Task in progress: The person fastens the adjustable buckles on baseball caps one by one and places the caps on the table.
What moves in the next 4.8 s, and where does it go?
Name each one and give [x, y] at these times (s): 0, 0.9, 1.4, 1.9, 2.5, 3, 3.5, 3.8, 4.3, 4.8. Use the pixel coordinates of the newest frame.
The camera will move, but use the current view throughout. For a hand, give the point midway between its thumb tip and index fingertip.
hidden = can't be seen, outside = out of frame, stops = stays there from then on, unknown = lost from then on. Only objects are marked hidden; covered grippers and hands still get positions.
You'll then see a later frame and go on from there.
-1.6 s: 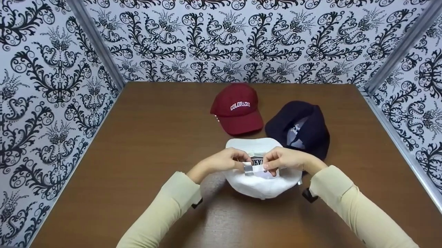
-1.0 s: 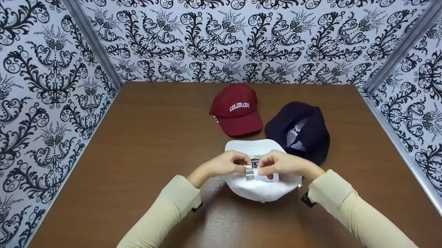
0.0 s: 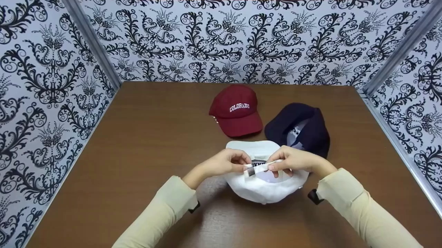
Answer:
left hand: [250, 170] [251, 171] [250, 167] [241, 180] [247, 177] [254, 169] [253, 177] [248, 180] stops
right hand: [270, 173] [270, 175] [270, 174] [276, 171] [262, 171] [257, 175] [269, 174] [277, 176] stops

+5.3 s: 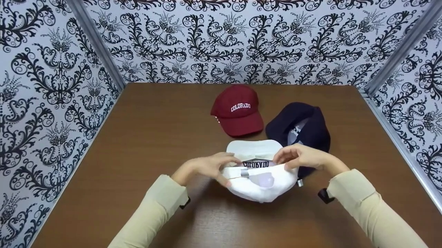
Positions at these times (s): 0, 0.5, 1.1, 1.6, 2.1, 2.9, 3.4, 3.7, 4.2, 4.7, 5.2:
white Colorado baseball cap: [260, 172] [260, 172] [259, 172] [258, 170] [260, 159] [257, 166] [253, 178] [253, 181] stops
left hand: [237, 176] [232, 175] [224, 177] [229, 163] [229, 152] [228, 142] [232, 152] [232, 154] [233, 145] [238, 160] [239, 161]
right hand: [281, 168] [280, 159] [286, 166] [284, 160] unknown

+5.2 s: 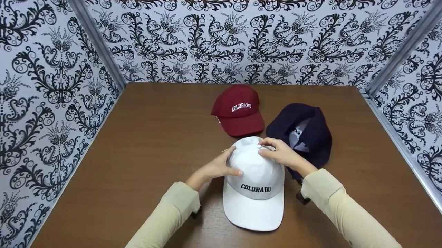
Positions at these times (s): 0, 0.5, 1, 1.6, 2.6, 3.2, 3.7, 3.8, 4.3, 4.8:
white Colorado baseball cap: [253, 183] [255, 186] [255, 191] [256, 196] [253, 199] stops
left hand: [240, 161] [241, 161] [237, 157] [234, 162] [230, 162] [230, 165] [228, 164] [228, 164] [234, 159] [240, 155]
right hand: [259, 150] [261, 153] [263, 155] [261, 154] [269, 160] [277, 176] [278, 175] [278, 174] [272, 169] [266, 156]

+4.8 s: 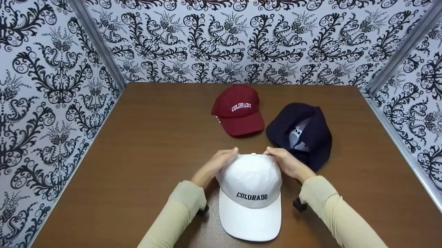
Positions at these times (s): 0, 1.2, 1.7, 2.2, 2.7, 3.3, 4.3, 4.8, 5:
white Colorado baseball cap: [250, 196] [249, 196] [249, 196] [247, 194] [241, 175] [239, 162] [234, 148] [232, 141] [232, 138]
left hand: [240, 154] [234, 159] [221, 174] [223, 175] [216, 161] [217, 161] [222, 170] unknown
right hand: [266, 155] [274, 157] [282, 175] [277, 173] [274, 161] [267, 169] [253, 175] [250, 166] [250, 163]

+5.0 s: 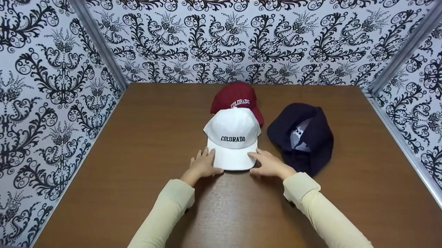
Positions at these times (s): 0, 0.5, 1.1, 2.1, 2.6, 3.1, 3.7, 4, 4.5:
white Colorado baseball cap: [233, 138] [233, 134] [233, 134] [233, 134] [233, 134] [233, 134] [229, 133] [224, 133] [223, 132]
navy baseball cap: [302, 138] [302, 138] [302, 138] [299, 138] [298, 140] [292, 140] [283, 139] [277, 139] [276, 139]
right hand: [251, 164] [251, 160] [257, 154] [319, 132] [322, 139] [316, 144] [307, 146] [299, 146] [297, 139]

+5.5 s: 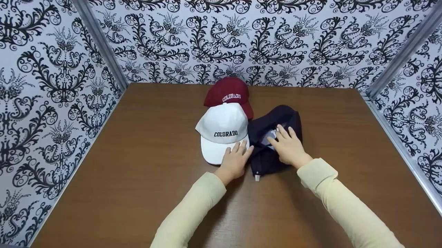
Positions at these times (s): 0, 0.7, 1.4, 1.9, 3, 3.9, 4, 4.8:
navy baseball cap: [274, 140] [274, 138] [277, 135] [277, 138] [277, 154] [278, 157] [278, 158] [280, 162]
left hand: [249, 158] [252, 156] [250, 153] [254, 157] [255, 146] stops
right hand: [276, 147] [280, 152] [281, 151] [283, 151] [297, 147] [285, 135] [278, 139] [288, 171]

